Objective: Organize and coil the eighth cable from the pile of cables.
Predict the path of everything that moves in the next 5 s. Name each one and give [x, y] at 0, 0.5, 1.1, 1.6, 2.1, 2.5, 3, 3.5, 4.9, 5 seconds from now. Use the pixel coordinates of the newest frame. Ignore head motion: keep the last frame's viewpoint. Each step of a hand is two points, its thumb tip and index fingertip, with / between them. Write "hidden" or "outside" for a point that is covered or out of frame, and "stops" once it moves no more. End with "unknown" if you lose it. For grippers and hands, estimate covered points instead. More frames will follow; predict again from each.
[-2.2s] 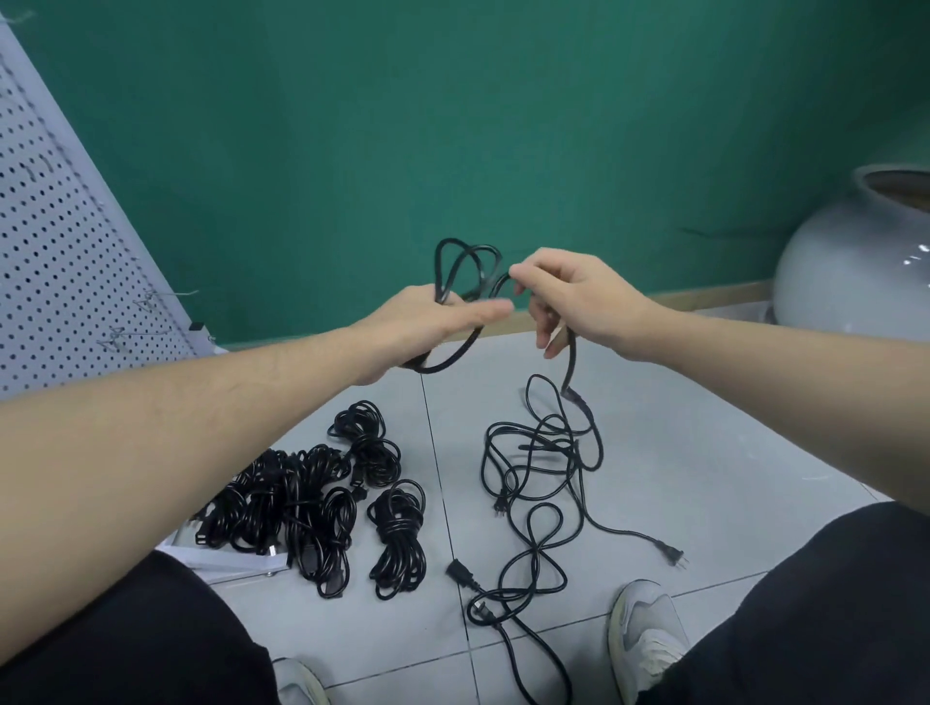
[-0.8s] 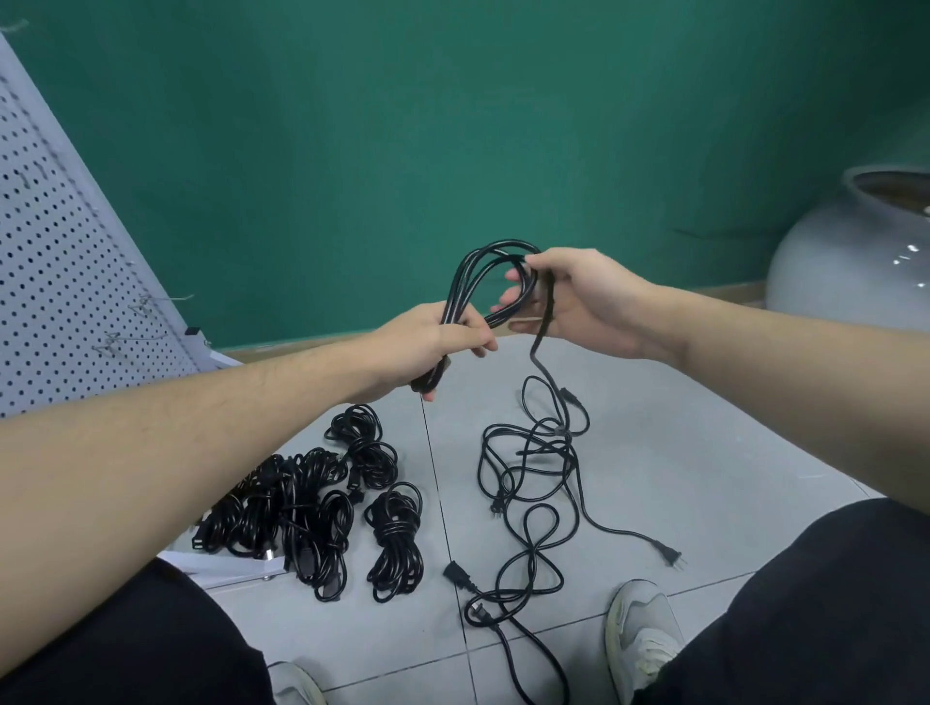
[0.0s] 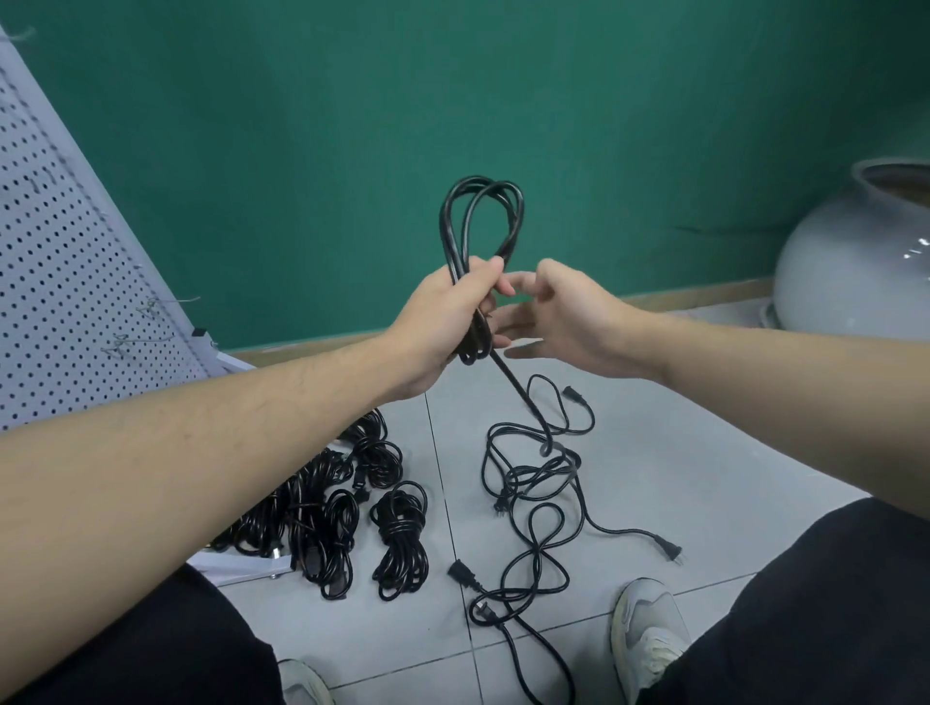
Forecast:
black power cable (eighth): [477, 262] [420, 249] [436, 300] [480, 307] [484, 304] [488, 303] [458, 273] [456, 282] [447, 314] [460, 321]
left hand: [499, 264]/[506, 296] [441, 240]/[452, 273] [494, 293]/[458, 331] [480, 325]/[485, 354] [515, 325]/[470, 334] [516, 318]/[542, 326] [477, 273]/[511, 270] [481, 285]/[506, 288] [480, 302]/[479, 347] [512, 307]/[490, 359]
right hand: [525, 295]/[491, 313] [519, 392]/[546, 397] [499, 313]/[558, 318] [509, 276]/[562, 293] [515, 245]/[526, 236] [512, 230]/[507, 226] [477, 330]/[461, 292] [585, 302]/[521, 289] [513, 338]/[519, 348] [505, 320]/[546, 324]

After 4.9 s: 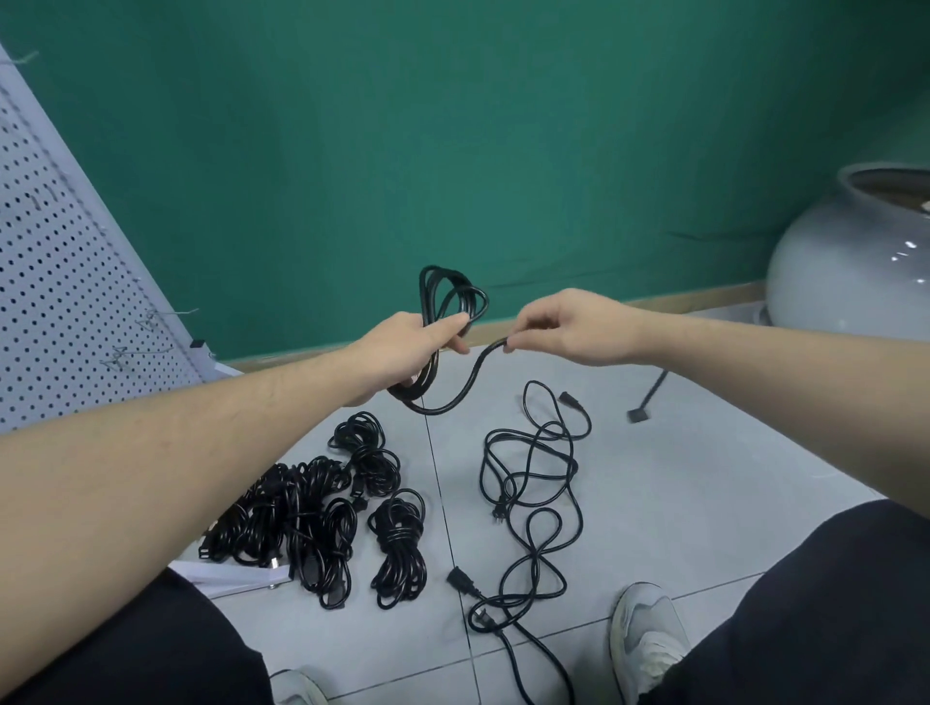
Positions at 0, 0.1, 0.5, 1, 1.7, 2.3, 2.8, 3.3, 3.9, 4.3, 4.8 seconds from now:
black power cable (eighth): [439, 323] [451, 330] [473, 363] [478, 365] [480, 366] [504, 329] [432, 303] [493, 385] [453, 302] [470, 365] [508, 363]
left hand: [471, 310]/[472, 355] [501, 315]/[482, 366] [468, 387]/[460, 393] [484, 389]/[475, 417] [471, 406]/[480, 376] [520, 376]/[484, 324] [424, 273]/[392, 322] [495, 329]/[440, 375] [428, 268]/[418, 321] [460, 319]/[434, 354] [509, 349]/[499, 367]
right hand: [504, 345]/[510, 355] [496, 327]/[536, 331] [494, 300]/[529, 313] [505, 371]/[490, 301] [517, 334]/[537, 321] [520, 318]/[520, 337] [466, 373]/[473, 374] [479, 321]/[498, 316] [479, 380]/[481, 381] [473, 347]/[452, 337] [501, 321]/[533, 346]

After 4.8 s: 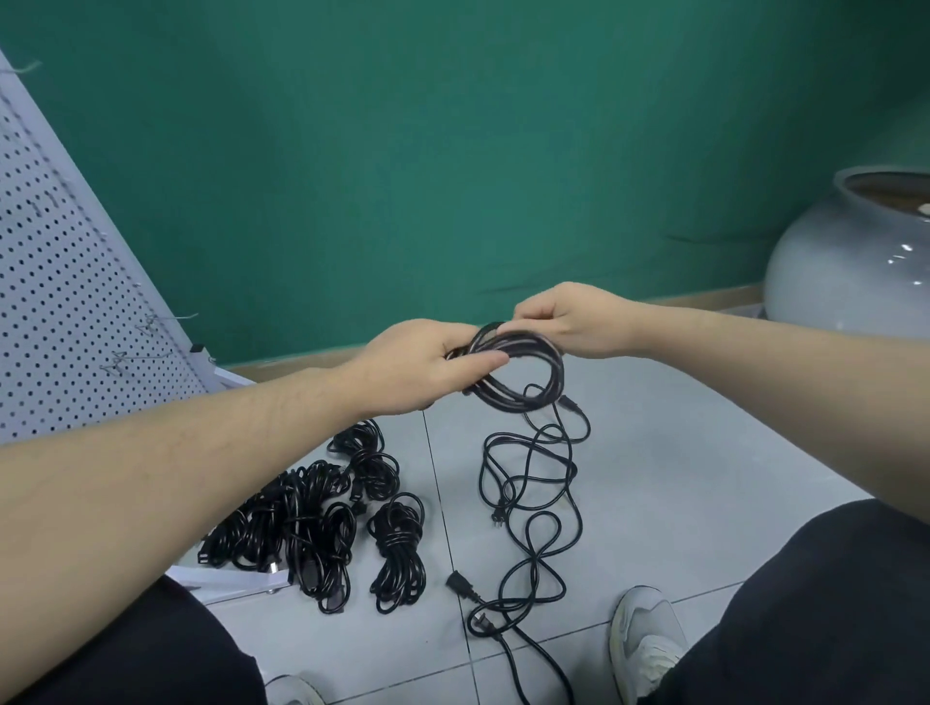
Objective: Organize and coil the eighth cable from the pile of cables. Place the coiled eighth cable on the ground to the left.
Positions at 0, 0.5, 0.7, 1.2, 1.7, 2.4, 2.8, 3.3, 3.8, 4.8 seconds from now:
black power cable (eighth): [504, 366] [457, 299] [431, 293] [445, 311] [456, 295] [474, 270] [467, 283] [460, 302] [443, 319] [392, 483]
left hand: [505, 352]/[495, 371] [457, 275]/[452, 317] [444, 273]/[413, 312] [420, 291]/[432, 335] [449, 293]/[446, 314] [463, 284]/[460, 295] [455, 290]/[440, 309] [447, 305]/[446, 319] [432, 329]/[431, 331] [383, 471]/[393, 467]
right hand: [497, 324]/[530, 349] [491, 334]/[508, 352] [492, 321]/[506, 303] [495, 276]/[486, 267] [486, 256]/[476, 286] [486, 245]/[504, 269] [486, 287]/[492, 291] [476, 301]/[464, 288] [444, 320]/[468, 303] [474, 451]/[472, 450]

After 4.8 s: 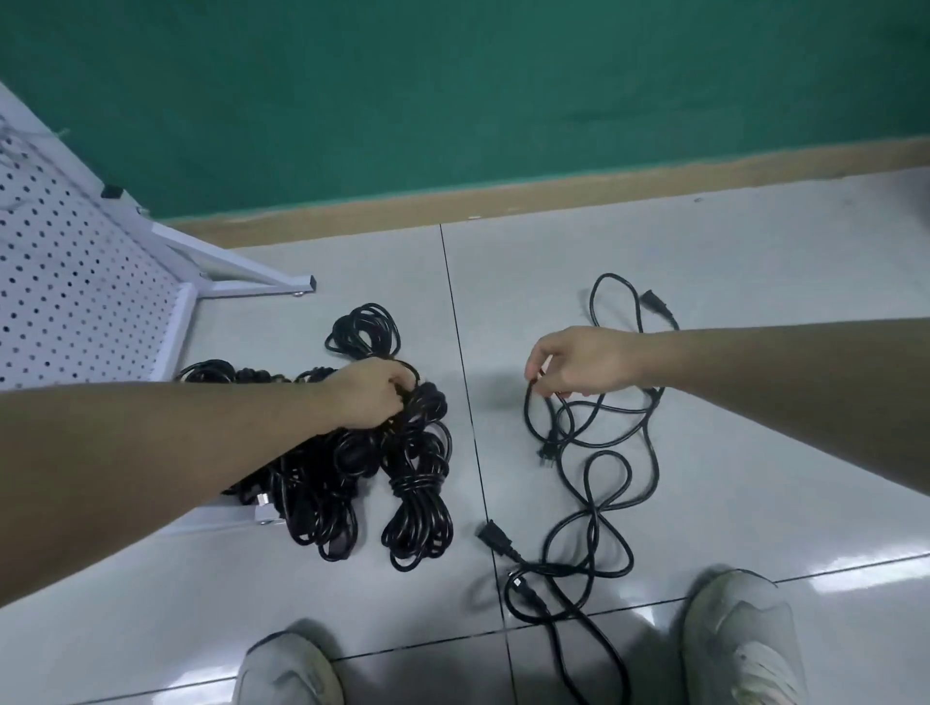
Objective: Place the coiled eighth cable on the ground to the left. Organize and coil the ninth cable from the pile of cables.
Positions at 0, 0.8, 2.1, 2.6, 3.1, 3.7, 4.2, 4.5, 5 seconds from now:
black power cable (ninth): [574, 552] [567, 574] [664, 317] [665, 302] [653, 174] [675, 137] [688, 114] [597, 174] [769, 110]
left hand: [400, 399]/[414, 395] [493, 555]/[507, 531] [425, 356]/[441, 356] [465, 373]/[446, 369] [391, 344]/[380, 374] [284, 269]/[348, 258] [609, 184]/[624, 290] [519, 304]/[529, 329] [455, 76]/[446, 90]
right hand: [535, 387]/[531, 383] [545, 503]/[538, 499] [741, 381]/[709, 377] [824, 335]/[674, 323] [813, 271]/[747, 279] outside [835, 163]/[765, 191] [761, 189]/[718, 240] [805, 307]/[746, 334]

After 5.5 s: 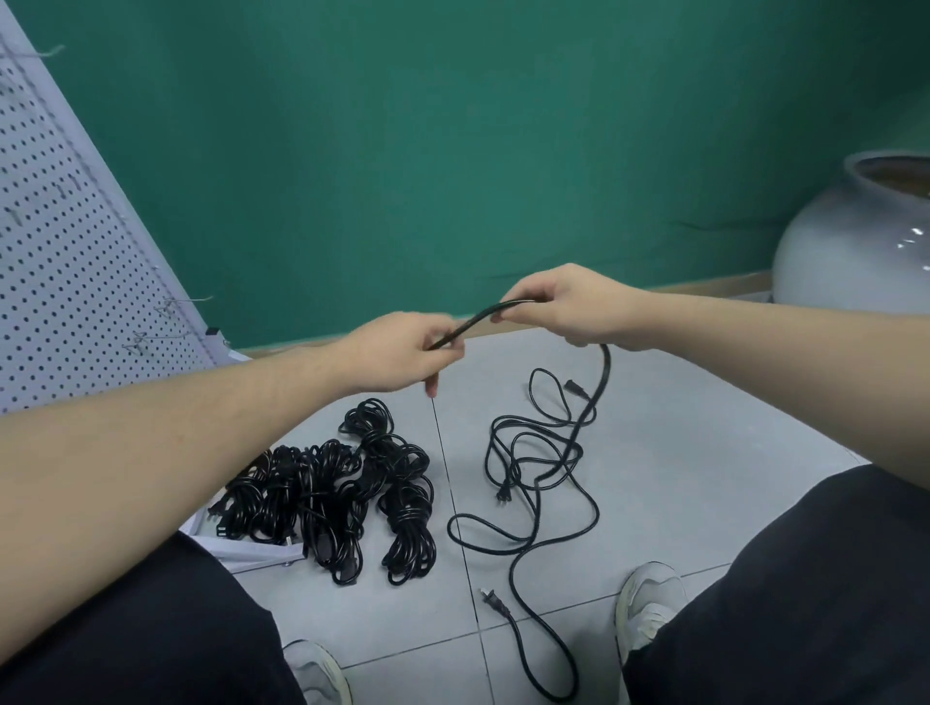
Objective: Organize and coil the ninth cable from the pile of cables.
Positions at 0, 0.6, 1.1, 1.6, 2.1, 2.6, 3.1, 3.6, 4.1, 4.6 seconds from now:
black power cable (ninth): [491, 310] [489, 293] [494, 286] [497, 304] [526, 278] [438, 226] [439, 302] [487, 286] [506, 281] [509, 293]
left hand: [462, 350]/[460, 354] [481, 303]/[474, 340] [480, 310]/[489, 345] [537, 347]/[521, 348] [521, 285]/[539, 293] [443, 230]/[449, 212] [460, 284]/[442, 305] [488, 303]/[491, 306] [529, 316]/[538, 319] [532, 320]/[551, 321]
right hand: [503, 309]/[498, 322] [494, 294]/[502, 320] [513, 282]/[522, 302] [479, 229]/[506, 250] [528, 196]/[532, 237] [438, 317]/[428, 382] [486, 334]/[491, 348] [509, 254]/[545, 266] [539, 204]/[555, 244] [540, 206]/[525, 259]

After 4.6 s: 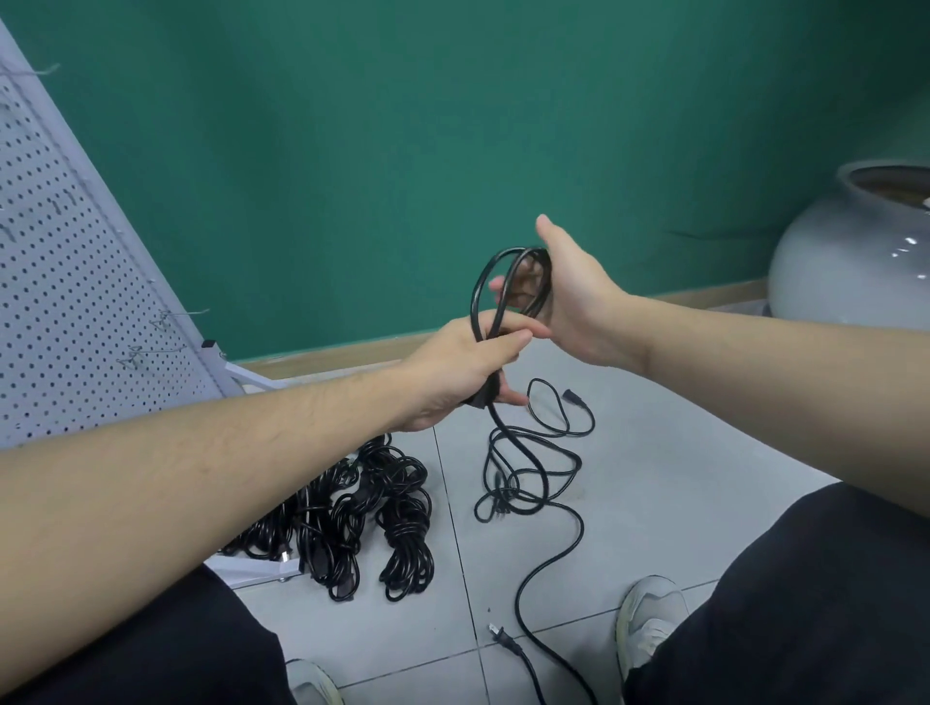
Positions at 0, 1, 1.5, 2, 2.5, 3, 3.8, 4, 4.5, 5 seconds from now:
black power cable (ninth): [504, 308] [398, 281] [473, 321] [485, 308] [492, 304] [472, 285] [428, 297] [465, 324] [485, 313] [488, 299]
left hand: [527, 335]/[547, 336] [451, 264]/[431, 281] [493, 368]/[497, 336] [497, 334]/[519, 330] [505, 353]/[534, 334] [500, 303]/[524, 307] [481, 283]/[459, 324] [496, 371]/[481, 366] [482, 358]/[511, 355] [504, 343]/[534, 338]
right hand: [535, 221]/[520, 275] [502, 317]/[493, 343] [486, 296]/[532, 304] [511, 251]/[539, 241] [503, 216]/[528, 251] [519, 245]/[478, 330] [482, 328]/[496, 351] [469, 309]/[528, 306] [494, 250]/[519, 243] [507, 206]/[502, 263]

